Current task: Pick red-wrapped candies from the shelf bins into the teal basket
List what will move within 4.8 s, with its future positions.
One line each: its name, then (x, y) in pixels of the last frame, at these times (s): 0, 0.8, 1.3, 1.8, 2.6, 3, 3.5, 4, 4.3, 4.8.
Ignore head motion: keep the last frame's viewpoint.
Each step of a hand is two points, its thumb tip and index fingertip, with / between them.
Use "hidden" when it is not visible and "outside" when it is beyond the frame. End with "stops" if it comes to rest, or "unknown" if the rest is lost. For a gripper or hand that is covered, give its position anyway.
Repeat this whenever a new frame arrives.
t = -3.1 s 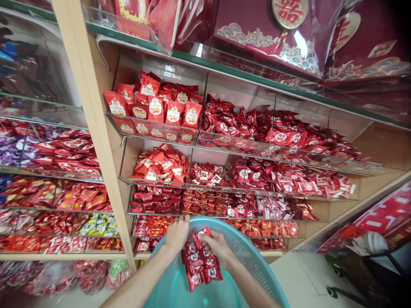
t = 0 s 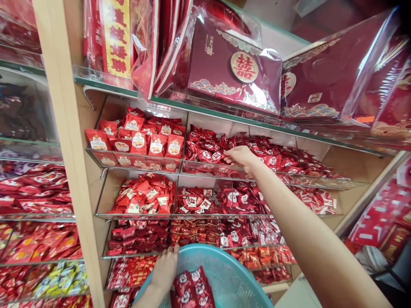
teal plastic basket: (202, 284) outside outside (213, 307) (212, 289) (212, 291) (214, 294) (213, 294) outside outside
red candy packet with white logo: (229, 159) (204, 256) (204, 274) (204, 280) stops
red candy packet with white logo: hidden hidden hidden hidden hidden hidden (233, 159) (242, 158) (229, 217) (214, 299)
left hand: (170, 258)/(177, 248) (174, 259)/(180, 250) (178, 259)/(181, 250) (179, 260)/(183, 250) (178, 261)/(182, 251) (179, 261)/(182, 252) (180, 261)/(184, 250) (180, 261)/(184, 250) (184, 262)/(186, 251) (182, 266)/(183, 256)
right hand: (223, 153)/(224, 155) (213, 244)/(216, 251) (212, 266)/(214, 275) (215, 262)/(217, 268) (209, 154)/(222, 157) (213, 156)/(222, 157) (225, 157)/(231, 159) (241, 162)/(238, 147) (232, 223)/(224, 203) outside/(206, 286)

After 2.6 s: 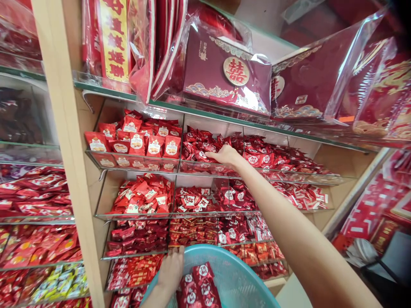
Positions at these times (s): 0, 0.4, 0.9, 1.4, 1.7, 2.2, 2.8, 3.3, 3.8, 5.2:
teal plastic basket: (211, 284) (210, 286) (213, 289) (212, 289) outside outside outside outside (209, 290) (207, 303)
red candy packet with white logo: hidden hidden (228, 158) (236, 157) (225, 213) (212, 292) (207, 296) (204, 300) (203, 288) (203, 288)
right hand: (206, 154)/(218, 157) (209, 156)/(218, 156) (221, 156)/(226, 158) (236, 161)/(232, 147) (228, 219)/(220, 200) (217, 303)/(205, 281) (214, 305)/(201, 291) outside/(201, 296) (225, 172)/(223, 161) (215, 225)/(208, 227)

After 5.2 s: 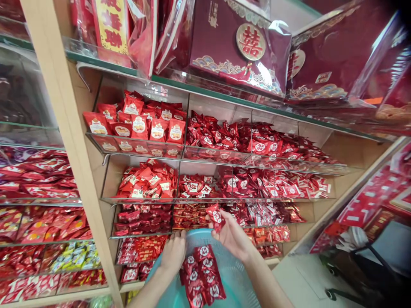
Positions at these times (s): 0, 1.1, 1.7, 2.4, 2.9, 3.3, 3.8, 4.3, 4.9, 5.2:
teal plastic basket: (209, 277) (217, 298) (217, 294) (217, 291) (214, 271) (212, 269) (216, 281) (219, 287) (218, 292) (218, 296)
red candy packet with white logo: (216, 217) (205, 247) (205, 252) (197, 254) (193, 255) stops
red candy packet with white logo: hidden hidden hidden hidden hidden hidden hidden (214, 138) (218, 219) (211, 248)
right hand: (219, 210)/(211, 211) (210, 244)/(213, 239) (210, 247)/(212, 245) (198, 254)/(199, 251) (223, 179)/(222, 177) (210, 137)/(203, 132) (205, 144)/(200, 132) (210, 139)/(211, 137) (224, 212)/(225, 216) (217, 239)/(221, 240)

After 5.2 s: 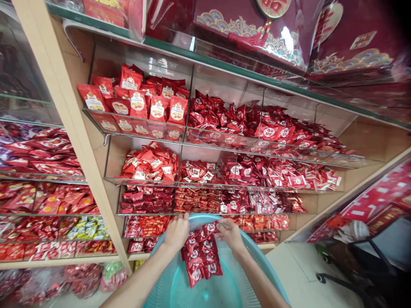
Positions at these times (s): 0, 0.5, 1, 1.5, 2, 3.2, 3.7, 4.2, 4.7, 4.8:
teal plastic basket: (214, 270) (215, 269) (211, 257) (210, 245) (207, 244) (213, 270) stops
right hand: (216, 222)/(220, 223) (214, 228)/(216, 227) (217, 223)/(220, 226) (225, 143)/(224, 135) (211, 122)/(208, 125) (206, 249)/(209, 246) (208, 255)/(209, 254) stops

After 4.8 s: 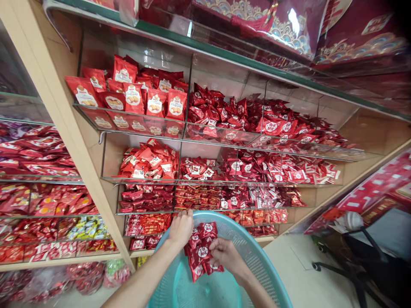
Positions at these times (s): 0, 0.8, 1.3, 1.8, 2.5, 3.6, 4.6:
teal plastic basket: (218, 268) (218, 270) (218, 271) (218, 272) (218, 271) (219, 274) (218, 278)
red candy packet with white logo: (203, 252) (203, 252) (205, 258) (202, 253) (201, 256) (203, 259) (199, 301)
right hand: (210, 251)/(211, 249) (210, 252)/(211, 250) (214, 256)/(211, 253) (211, 254)/(209, 251) (207, 252)/(207, 253) (208, 254)/(210, 254) (210, 300)/(208, 295)

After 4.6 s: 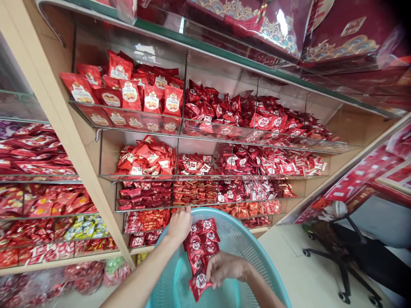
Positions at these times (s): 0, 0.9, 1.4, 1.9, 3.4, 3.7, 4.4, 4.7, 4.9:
teal plastic basket: (216, 265) (215, 265) (214, 265) (211, 252) (212, 247) (212, 253) (213, 260) stops
red candy packet with white logo: (200, 283) (229, 251) (224, 255) (224, 247) stops
red candy packet with white logo: hidden hidden hidden hidden (239, 141) (223, 206) (225, 222) (228, 228) (227, 232)
left hand: (189, 216)/(189, 209) (189, 216)/(187, 209) (188, 216)/(188, 209) (187, 213)/(187, 205) (181, 212)/(180, 204) (183, 211)/(182, 205) (186, 213)/(183, 208) (188, 214)/(185, 208) (188, 214)/(186, 208)
right hand: (210, 284)/(207, 281) (241, 255)/(234, 252) (233, 260)/(229, 258) (235, 234)/(234, 233) (256, 124)/(254, 130) (230, 200)/(231, 205) (231, 219)/(230, 221) (233, 224)/(227, 226) (230, 233)/(229, 231)

